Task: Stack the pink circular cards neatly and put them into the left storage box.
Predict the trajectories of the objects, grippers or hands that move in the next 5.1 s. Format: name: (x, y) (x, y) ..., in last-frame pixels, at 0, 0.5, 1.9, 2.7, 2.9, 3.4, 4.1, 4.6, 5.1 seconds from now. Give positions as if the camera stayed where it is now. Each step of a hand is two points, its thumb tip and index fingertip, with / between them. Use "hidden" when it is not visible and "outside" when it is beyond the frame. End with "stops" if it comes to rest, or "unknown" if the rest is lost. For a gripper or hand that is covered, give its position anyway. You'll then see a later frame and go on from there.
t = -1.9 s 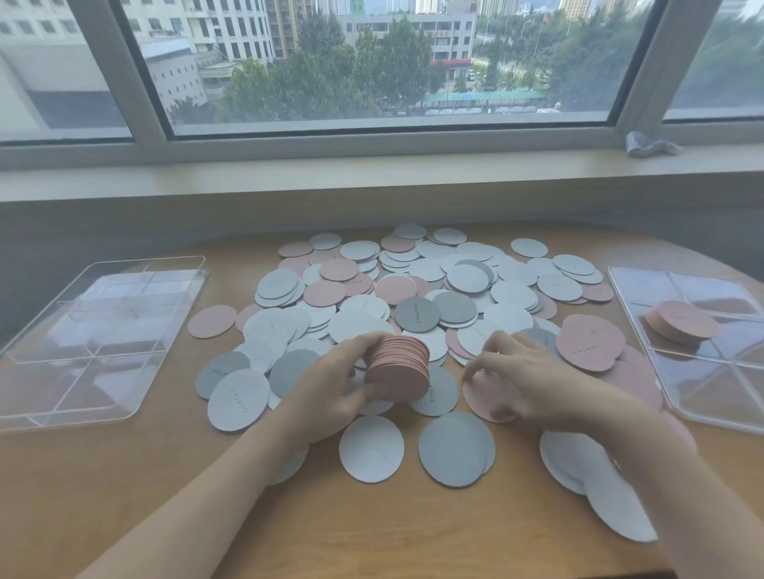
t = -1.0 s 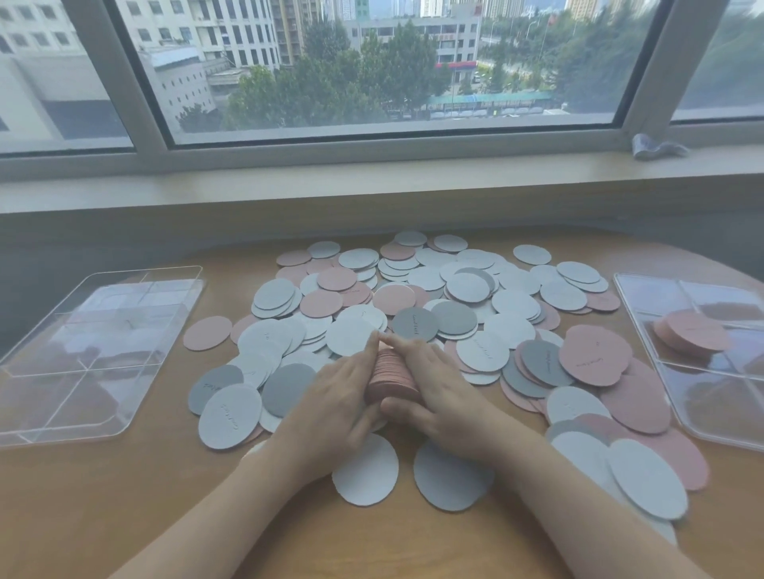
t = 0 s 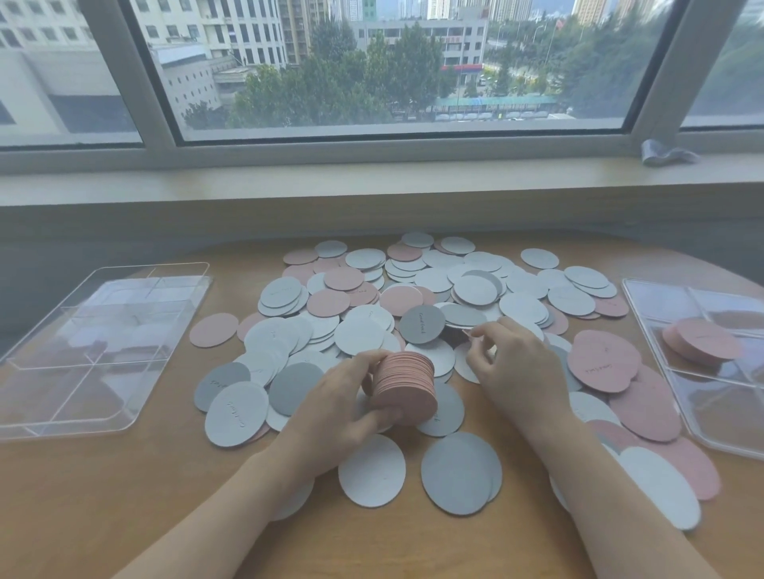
pink round card: (461, 335) (475, 327) hidden hidden hidden hidden hidden hidden hidden
pink round card: (327, 303) (327, 303) (328, 301) (385, 361) hidden hidden hidden hidden hidden
left hand: (400, 412)/(395, 358) (397, 412)/(394, 360) (335, 305)/(331, 287) (373, 356)/(387, 354) (383, 364)/(402, 348) (395, 306)/(398, 288) (404, 315)/(397, 288) (405, 317)/(396, 284) (389, 290)/(386, 284)
right hand: (477, 341)/(473, 336) (495, 329)/(491, 320) (405, 411)/(399, 347) (407, 407)/(408, 338) (402, 412)/(401, 354) (407, 412)/(409, 364) stops

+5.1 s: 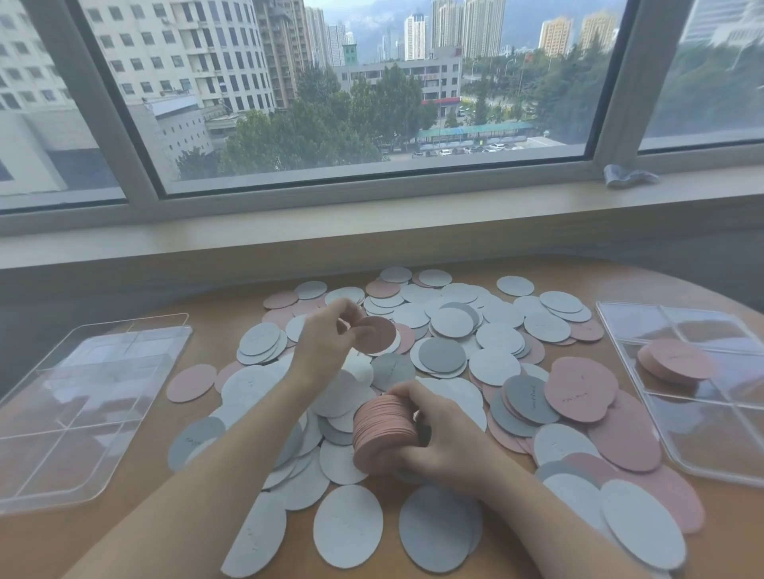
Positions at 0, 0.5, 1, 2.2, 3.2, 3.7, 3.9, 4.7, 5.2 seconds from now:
pink round card: (191, 383) (191, 383) (191, 383) (191, 383) (189, 387) (214, 387) (214, 389) (281, 373) hidden
left hand: (364, 331)/(360, 325) (354, 402)/(372, 392) (346, 346)/(339, 312) (349, 407)/(371, 377) (191, 367)/(195, 358) (222, 376)/(235, 363) (220, 379)/(227, 366) (278, 361)/(282, 356) (379, 431)/(369, 372)
right hand: (387, 454)/(383, 404) (384, 453)/(379, 386) (381, 455)/(382, 403) (380, 452)/(374, 366) (383, 454)/(379, 387) (381, 454)/(380, 388) (381, 456)/(379, 389) (374, 461)/(378, 388) (377, 456)/(379, 378)

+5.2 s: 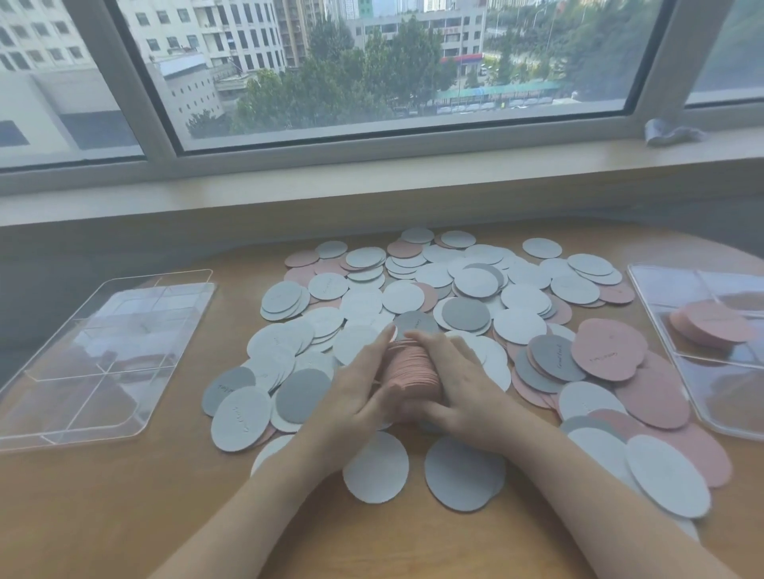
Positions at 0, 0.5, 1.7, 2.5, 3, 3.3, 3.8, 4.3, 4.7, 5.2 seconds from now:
pink round card: (425, 297) (425, 297) (440, 322) hidden hidden hidden hidden hidden hidden hidden
pink round card: (609, 349) (609, 349) (609, 349) (609, 349) (604, 348) (610, 330) (458, 331) (407, 347) hidden hidden
left hand: (408, 379)/(396, 325) (423, 408)/(408, 343) (415, 408)/(402, 346) (414, 409)/(402, 347) (414, 410)/(400, 346) (411, 408)/(401, 347) (415, 416)/(397, 334) (417, 412)/(399, 335) (425, 414)/(400, 325) (419, 417)/(404, 332)
right hand: (403, 404)/(405, 332) (428, 319)/(425, 310) (455, 316)/(452, 309) (500, 342)/(501, 318) (583, 364)/(601, 321) (599, 336)/(610, 284) (439, 339)/(442, 319) (419, 336)/(426, 298) (411, 354)/(408, 314) (558, 324)/(546, 310)

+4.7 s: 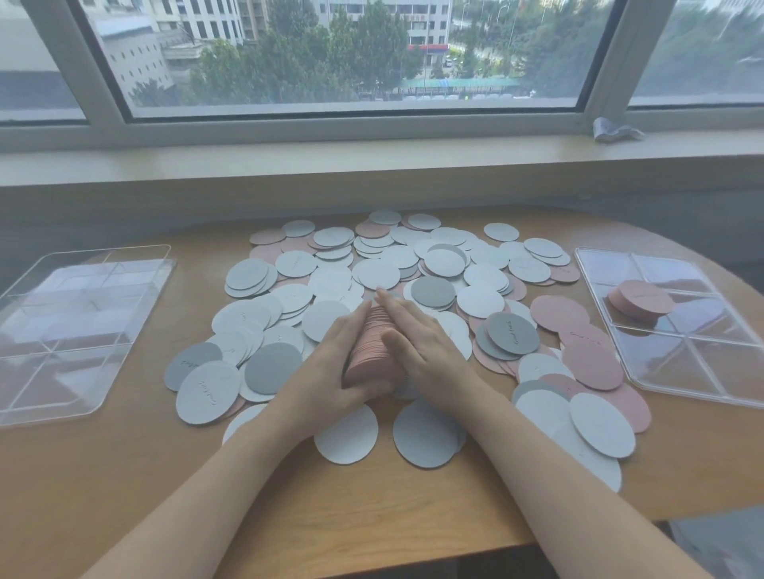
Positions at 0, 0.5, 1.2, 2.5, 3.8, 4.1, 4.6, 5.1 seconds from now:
pink round card: (559, 314) (559, 313) (559, 311) (400, 307) hidden hidden hidden hidden
left hand: (395, 382)/(371, 299) (389, 385)/(375, 306) (392, 387)/(375, 308) (388, 390)/(367, 301) (390, 385)/(366, 305) (394, 389)/(371, 314) stops
right hand: (382, 325)/(378, 289) (515, 300)/(505, 287) (545, 323)/(562, 289) (411, 312)/(406, 300) (385, 332)/(377, 299) (381, 341)/(374, 296) (460, 314)/(485, 297) (506, 283)/(500, 284)

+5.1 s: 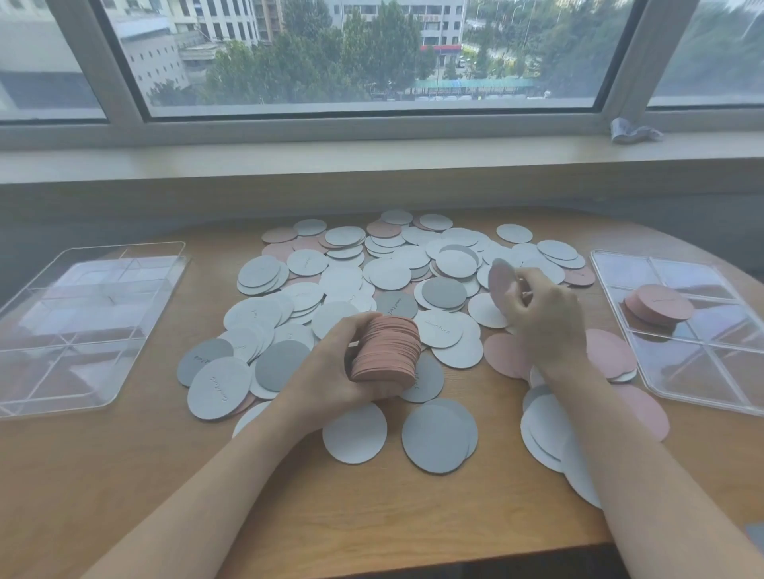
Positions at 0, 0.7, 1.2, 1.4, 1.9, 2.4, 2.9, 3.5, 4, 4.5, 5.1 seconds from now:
pink round card: (503, 284) (486, 317) (469, 308) (438, 303) hidden hidden hidden hidden hidden hidden hidden
pink round card: hidden hidden (494, 339) (494, 339) (494, 339) (494, 339) (494, 339) (496, 312) (449, 306) (390, 313) hidden
left hand: (400, 388)/(383, 316) (400, 390)/(383, 316) (399, 391)/(384, 316) (398, 395)/(384, 317) (407, 383)/(373, 296) (413, 380)/(382, 300) (409, 385)/(379, 303) (407, 386)/(380, 303) (407, 388)/(382, 305) (411, 384)/(372, 293) (405, 380)/(369, 292)
right hand: (519, 284)/(513, 285) (502, 308)/(508, 299) (481, 309)/(488, 298) (456, 309)/(451, 283) (381, 332)/(385, 291) (396, 316)/(389, 289) (487, 353)/(504, 315) (516, 304)/(506, 303) (469, 292)/(454, 284) (415, 310)/(398, 301) (389, 326)/(387, 290)

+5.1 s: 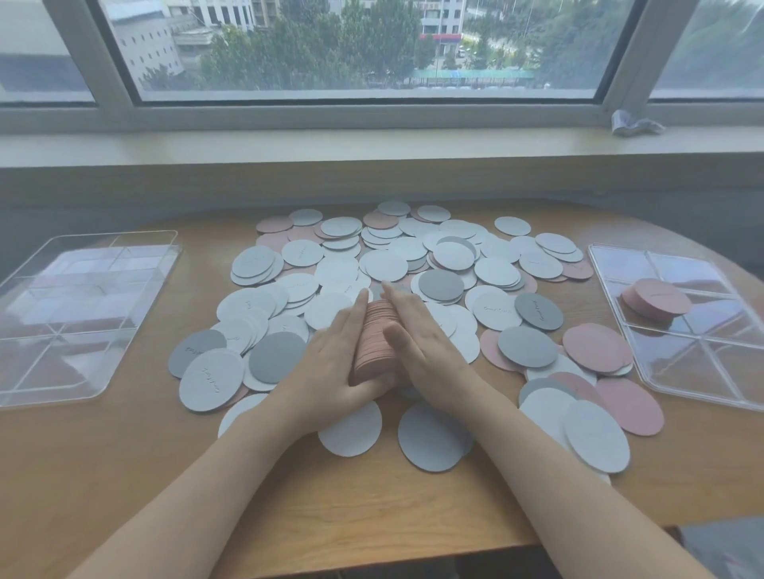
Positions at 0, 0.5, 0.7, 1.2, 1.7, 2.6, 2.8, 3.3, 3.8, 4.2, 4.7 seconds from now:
stack of pink round cards: (376, 343) (386, 341) (387, 342) (385, 342) (385, 345) (383, 342) (384, 341) (392, 347) stops
pink round card: (498, 349) (498, 349) (498, 349) (510, 339) (427, 293) hidden hidden hidden hidden hidden hidden
pink round card: hidden hidden hidden hidden hidden hidden hidden hidden (474, 329) (450, 342) (458, 316)
gray round card: (526, 346) (526, 346) (526, 346) (526, 346) (526, 346) (526, 346) (526, 346) (525, 333) (493, 295) (492, 310) (492, 310)
left hand: (401, 372)/(365, 283) (408, 375)/(366, 287) (404, 378)/(369, 287) (404, 381)/(366, 288) (402, 387)/(372, 294) (398, 383)/(358, 284) (395, 377)/(365, 289) (404, 385)/(375, 298) stops
right hand: (385, 318)/(383, 282) (387, 320)/(390, 280) (477, 333)/(488, 320) (509, 345)/(514, 345) (461, 284)/(450, 281) (374, 368)/(395, 289) (388, 359)/(401, 293) (510, 342)/(536, 324) (496, 314)/(496, 283) (491, 332)/(512, 264) (456, 318)/(448, 314)

